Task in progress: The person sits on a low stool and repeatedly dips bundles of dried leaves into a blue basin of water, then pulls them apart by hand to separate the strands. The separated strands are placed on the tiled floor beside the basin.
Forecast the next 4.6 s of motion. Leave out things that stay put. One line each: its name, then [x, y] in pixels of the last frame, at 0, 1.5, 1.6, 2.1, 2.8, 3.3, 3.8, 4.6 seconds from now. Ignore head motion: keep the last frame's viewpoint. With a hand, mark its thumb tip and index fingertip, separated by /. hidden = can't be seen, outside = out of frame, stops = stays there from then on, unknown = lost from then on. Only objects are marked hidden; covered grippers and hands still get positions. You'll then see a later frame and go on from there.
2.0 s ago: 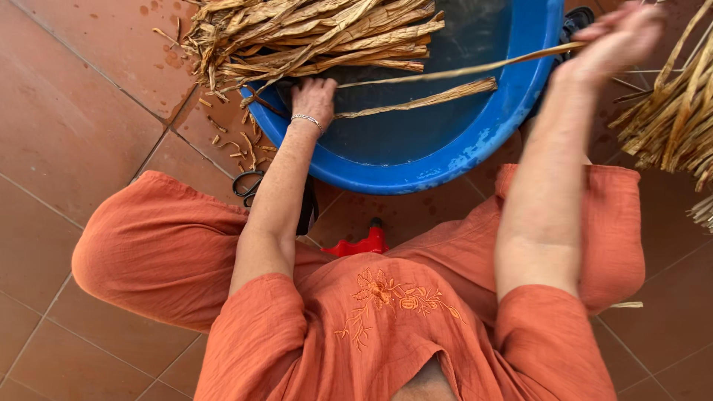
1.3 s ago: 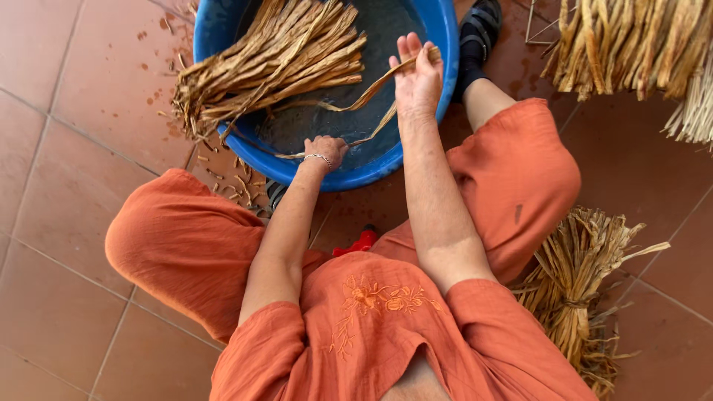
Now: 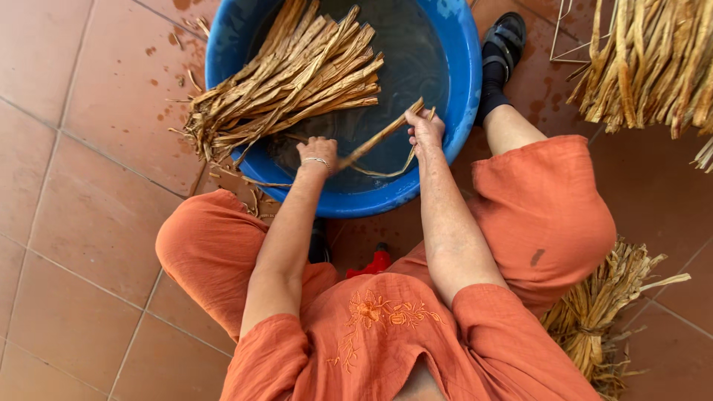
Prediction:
small bunch of dried leaf strands: [384, 150] [386, 140] [383, 143] [370, 144] [379, 172] [381, 183] [374, 178] [348, 187]
left hand: [344, 152]/[338, 140] [378, 150]/[377, 155] [372, 157]/[371, 161] [312, 186]/[308, 190] [330, 76]/[320, 63] [326, 77]/[322, 76] [361, 149]/[361, 144] [393, 133]/[391, 139]
right hand: [403, 104]/[410, 106] [403, 79]/[398, 84] [410, 71]/[404, 77] [432, 64]/[425, 69] [414, 99]/[409, 107] [401, 97]/[400, 106] [403, 107]/[403, 109] [400, 103]/[392, 113]

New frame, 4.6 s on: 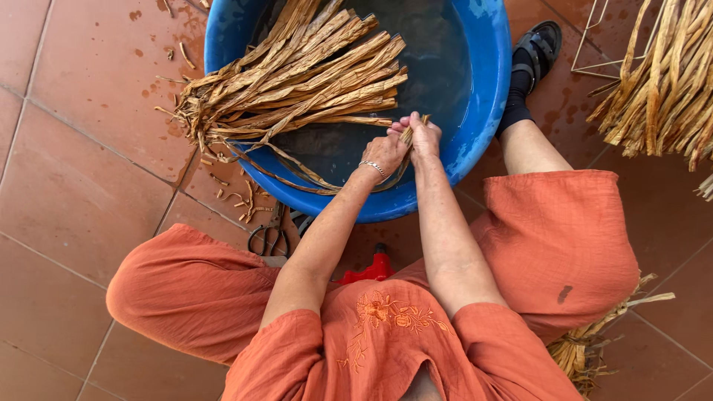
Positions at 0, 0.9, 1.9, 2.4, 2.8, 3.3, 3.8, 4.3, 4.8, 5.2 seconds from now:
small bunch of dried leaf strands: [351, 186] [372, 162] [365, 185] [370, 181] [375, 189] [342, 183] [364, 150] [406, 125] [406, 128] [381, 172]
left hand: [403, 134]/[399, 138] [345, 178]/[339, 178] [290, 166]/[300, 149] [327, 96]/[330, 86] [401, 114]/[397, 118] [405, 125]/[400, 129] [411, 132]/[405, 133] [363, 165]/[357, 169] [300, 172]/[302, 161] [358, 159]/[351, 147]
right hand: [412, 102]/[403, 111] [424, 94]/[417, 102] [409, 109]/[416, 115] [413, 99]/[420, 103] [395, 108]/[402, 108] [410, 105]/[405, 110] [456, 58]/[450, 67] [507, 27]/[497, 40] [515, 33]/[504, 46] [398, 87]/[406, 95]

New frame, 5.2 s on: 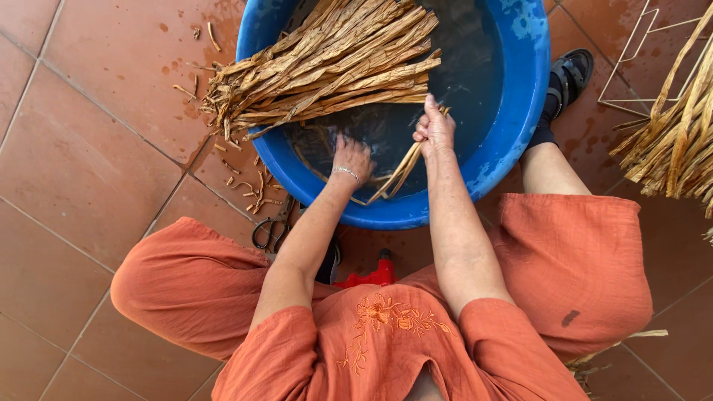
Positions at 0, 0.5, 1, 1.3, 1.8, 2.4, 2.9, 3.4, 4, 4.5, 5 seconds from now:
small bunch of dried leaf strands: [396, 178] [399, 196] [397, 191] [374, 172] [408, 144] [432, 140] [444, 135] [390, 173] [402, 180] [392, 177] [403, 139]
left hand: [373, 162]/[367, 150] [389, 131]/[389, 123] [430, 129]/[423, 132] [430, 138]/[422, 140] [435, 142]/[429, 142] [404, 173]/[397, 175] [337, 160]/[343, 139] [357, 176]/[350, 170] [417, 115]/[415, 115] [420, 124]/[415, 123] [420, 152]/[412, 152]
right hand: [425, 96]/[431, 105] [427, 120]/[434, 122] [430, 116]/[425, 116] [450, 100]/[442, 105] [506, 70]/[494, 75] [527, 60]/[517, 65] [552, 50]/[538, 60] [413, 111]/[419, 119] [430, 106]/[432, 108] [429, 103]/[419, 107] [488, 69]/[479, 76]

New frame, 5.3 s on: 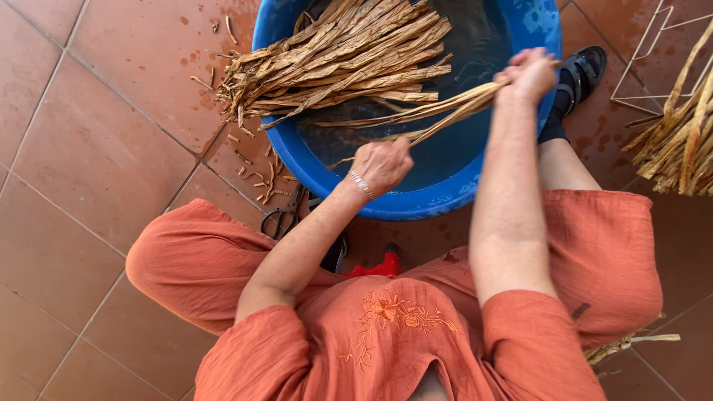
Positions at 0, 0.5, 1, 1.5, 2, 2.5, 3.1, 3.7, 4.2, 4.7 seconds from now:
small bunch of dried leaf strands: [435, 117] [449, 141] [404, 165] [430, 170] [427, 163] [446, 127] [459, 122] [472, 113] [418, 163] [422, 182]
left hand: [404, 151]/[398, 154] [347, 151]/[351, 139] [390, 160]/[380, 158] [433, 112]/[435, 95] [481, 100]/[470, 102] [459, 136]/[452, 137] [424, 165]/[419, 165] [357, 171]/[352, 171] [363, 141]/[363, 135] [386, 152]/[388, 147]
right hand: [543, 44]/[531, 53] [523, 60]/[517, 72] [431, 102]/[435, 106] [462, 94]/[466, 95] [500, 67]/[487, 74] [552, 52]/[538, 58] [569, 40]/[558, 48] [600, 30]/[587, 36] [445, 97]/[456, 101] [435, 105]/[443, 113]

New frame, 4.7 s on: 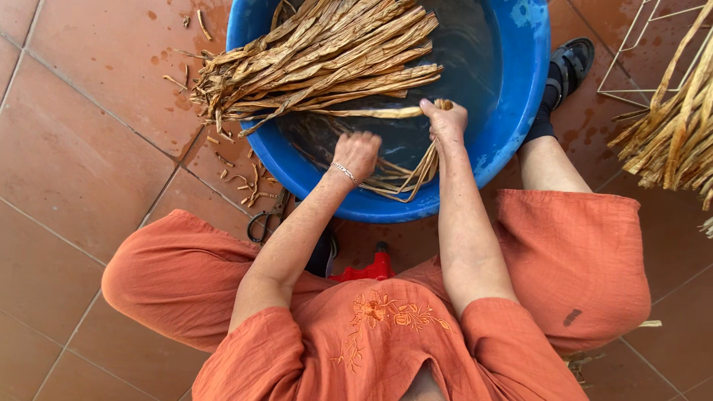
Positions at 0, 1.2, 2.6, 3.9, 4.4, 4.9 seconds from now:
small bunch of dried leaf strands: [410, 180] [386, 154] [407, 134] [391, 177] [411, 141] [433, 131]
left hand: [373, 150]/[375, 145] [448, 119]/[442, 121] [323, 165]/[325, 156] [421, 105]/[418, 101] [408, 149]/[402, 148] [354, 168]/[351, 169]
right hand: [421, 101]/[430, 109] [475, 84]/[470, 88] [495, 73]/[488, 76] [423, 95]/[421, 92] [490, 70]/[479, 78] [537, 47]/[526, 56]

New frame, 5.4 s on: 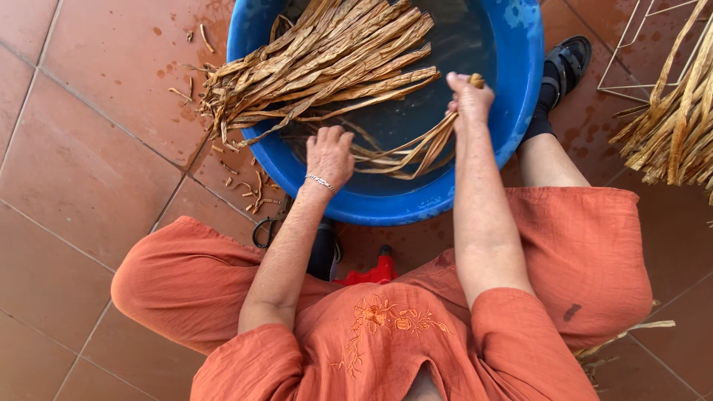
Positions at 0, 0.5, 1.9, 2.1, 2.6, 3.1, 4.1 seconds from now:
small bunch of dried leaf strands: [412, 154] [402, 172] [415, 136] [419, 132] [446, 121] [391, 144] [389, 170]
left hand: [346, 156]/[349, 141] [384, 142]/[387, 131] [404, 159]/[398, 161] [376, 167]/[371, 169] [323, 163]/[325, 152] [371, 149]/[373, 138] [426, 102]/[419, 101]
right hand: [451, 73]/[460, 79] [434, 97]/[440, 99] [508, 62]/[496, 67] [517, 51]/[505, 58] [550, 35]/[541, 40] [432, 71]/[433, 78] [429, 91]/[424, 90]

